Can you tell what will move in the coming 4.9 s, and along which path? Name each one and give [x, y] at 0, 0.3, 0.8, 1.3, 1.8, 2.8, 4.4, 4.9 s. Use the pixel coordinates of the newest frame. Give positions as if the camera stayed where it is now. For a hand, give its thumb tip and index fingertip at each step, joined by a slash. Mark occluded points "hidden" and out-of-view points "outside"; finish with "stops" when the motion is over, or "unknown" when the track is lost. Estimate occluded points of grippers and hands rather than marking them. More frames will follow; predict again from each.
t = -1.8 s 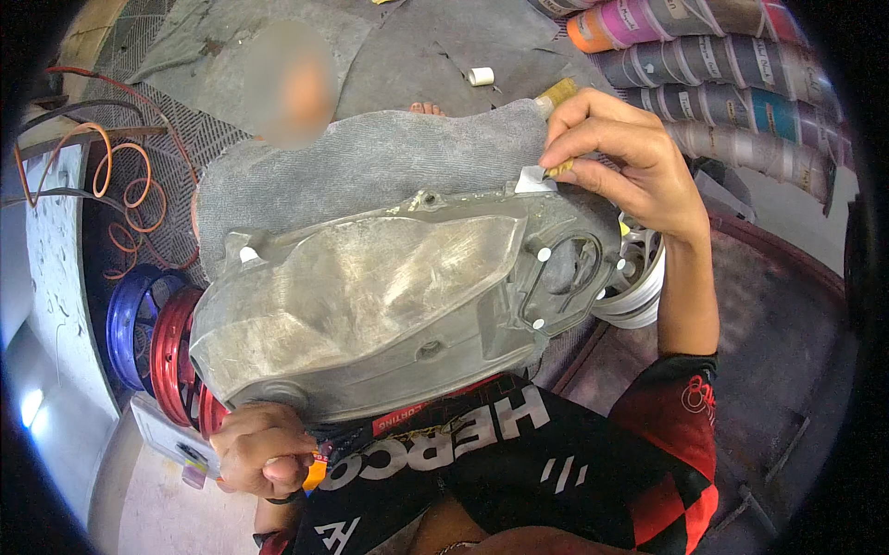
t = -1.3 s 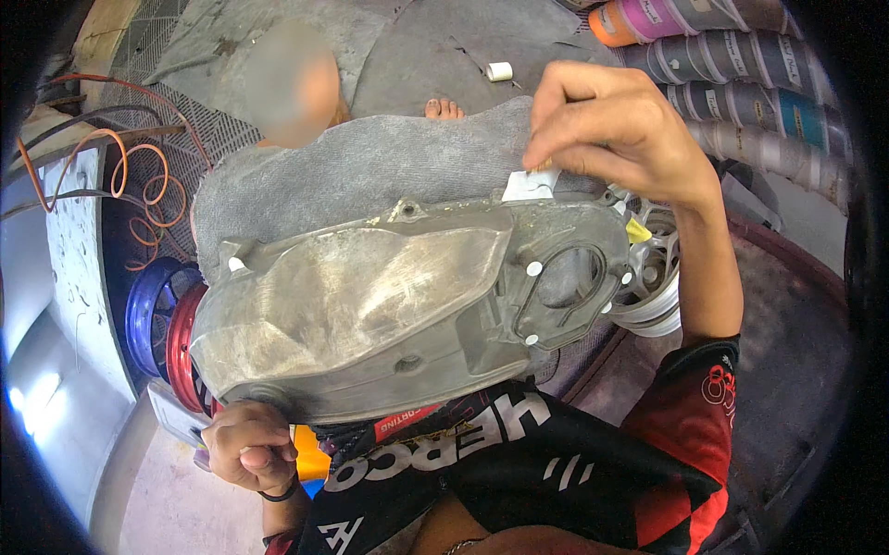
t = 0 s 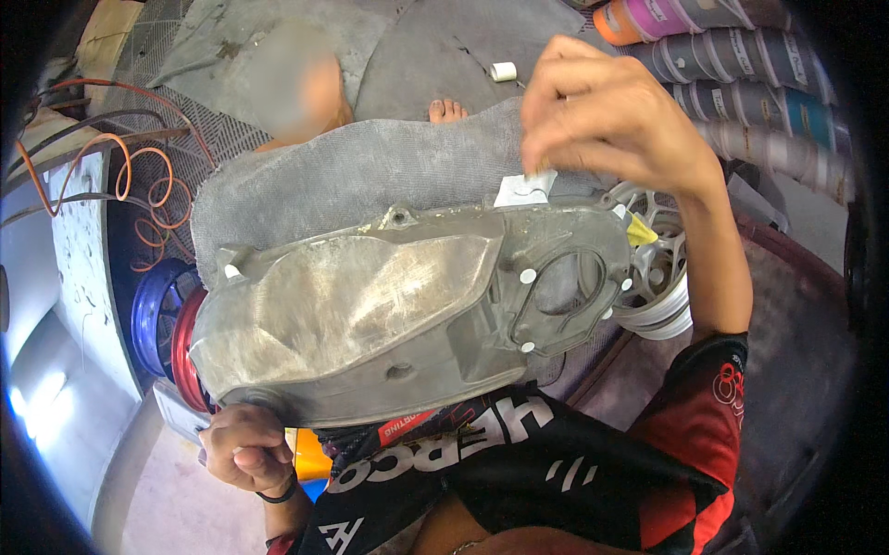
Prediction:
small folded sandpaper piece: [535, 172] [548, 165] [559, 171] [503, 161] [524, 178] [537, 172] [528, 180] [500, 190]
left hand: [236, 462]/[266, 433] [231, 462]/[264, 431] [233, 463]/[263, 431] [255, 476]/[279, 440] [270, 493]/[286, 451] [279, 494]/[288, 449] [268, 488]/[291, 448] [289, 480]/[285, 436]
right hand: [535, 165]/[525, 153] [555, 162]/[546, 144] [570, 170]/[568, 159] [520, 167]/[520, 156] [531, 179]/[541, 173] [542, 177]/[561, 174] [543, 185]/[542, 164] [539, 188]/[527, 172]

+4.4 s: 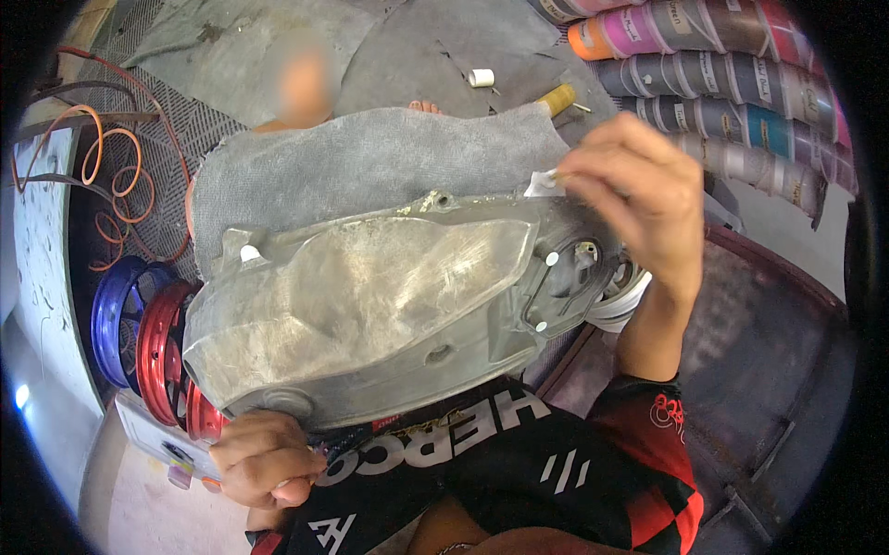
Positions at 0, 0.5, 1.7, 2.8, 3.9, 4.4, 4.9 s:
small folded sandpaper piece: [556, 176] [525, 185] [519, 195] [698, 198] [661, 271] [660, 266] [669, 279]
scrap of white masking tape: [542, 185] [542, 185] [542, 185] [542, 185] [527, 177] [517, 167] [424, 136]
left hand: [304, 507]/[314, 457] [324, 493]/[310, 443] [322, 464]/[291, 429] [363, 406]/[327, 342] [546, 171]/[547, 146] [522, 166]/[527, 128] [402, 181]/[402, 133]
right hand: [567, 182]/[571, 163] [557, 185]/[553, 170] [556, 194]/[561, 175] [681, 200]/[701, 183] [653, 273]/[662, 264] [653, 268]/[663, 261] [668, 280]/[678, 272]

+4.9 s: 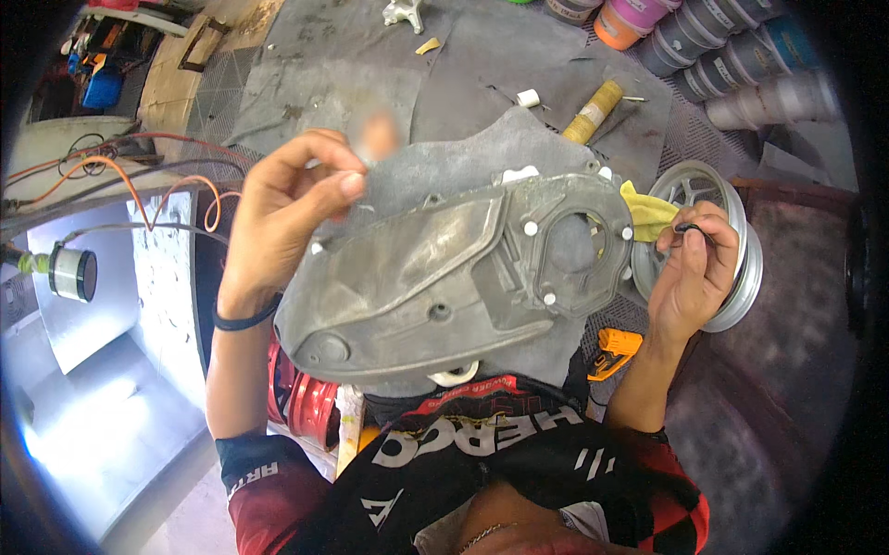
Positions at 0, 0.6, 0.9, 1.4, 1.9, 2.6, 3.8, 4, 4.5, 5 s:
grey metal engine cover: [451, 275] [451, 275] [441, 266] [441, 273] [428, 191] [464, 38] [431, 246] [394, 274] [343, 282] [383, 234]
large dark sandpaper sheet: [589, 162] [589, 162] [589, 162] [589, 162] [589, 162] [589, 162] [589, 162] [589, 162] [580, 177] [632, 171]
left hand: [355, 186]/[356, 161] [229, 318]/[259, 319] [287, 313]/[311, 306] [294, 320]/[308, 311] [196, 258]/[225, 256] [233, 73]/[256, 74] [242, 285]/[254, 270] [250, 312]/[254, 301] [285, 332]/[278, 319] [279, 315]/[272, 303]
right hand: [689, 232]/[697, 218] [682, 206]/[678, 181] [650, 186]/[633, 172] [621, 223]/[623, 194] [679, 150]/[673, 114] [648, 56]/[649, 46] [638, 185]/[628, 179] [608, 181]/[603, 179] [565, 201]/[572, 216] [610, 194]/[613, 202]

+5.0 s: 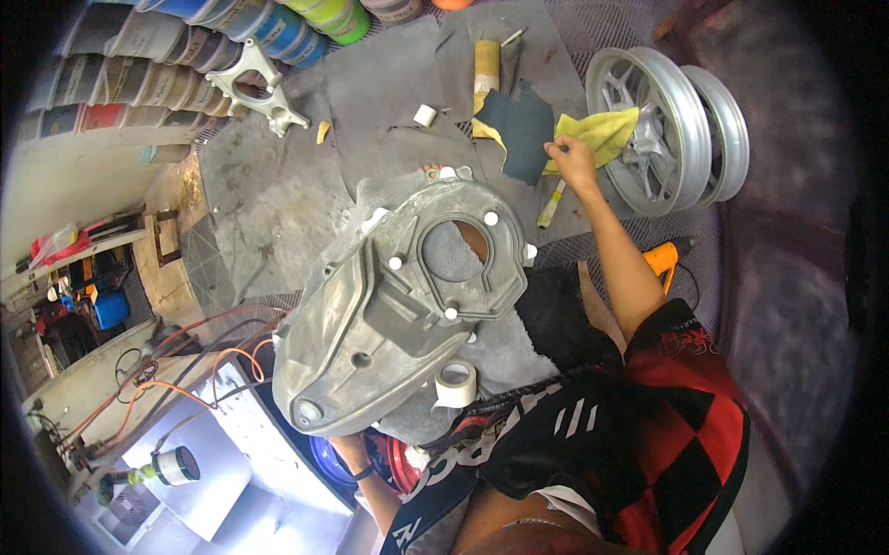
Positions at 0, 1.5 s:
grey metal engine cover: [389, 305] [343, 501]
large dark sandpaper sheet: [518, 130] outside
left hand: [345, 415]/[336, 409] [395, 514]/[308, 479]
right hand: [544, 144]/[553, 148] [383, 475]/[411, 435]

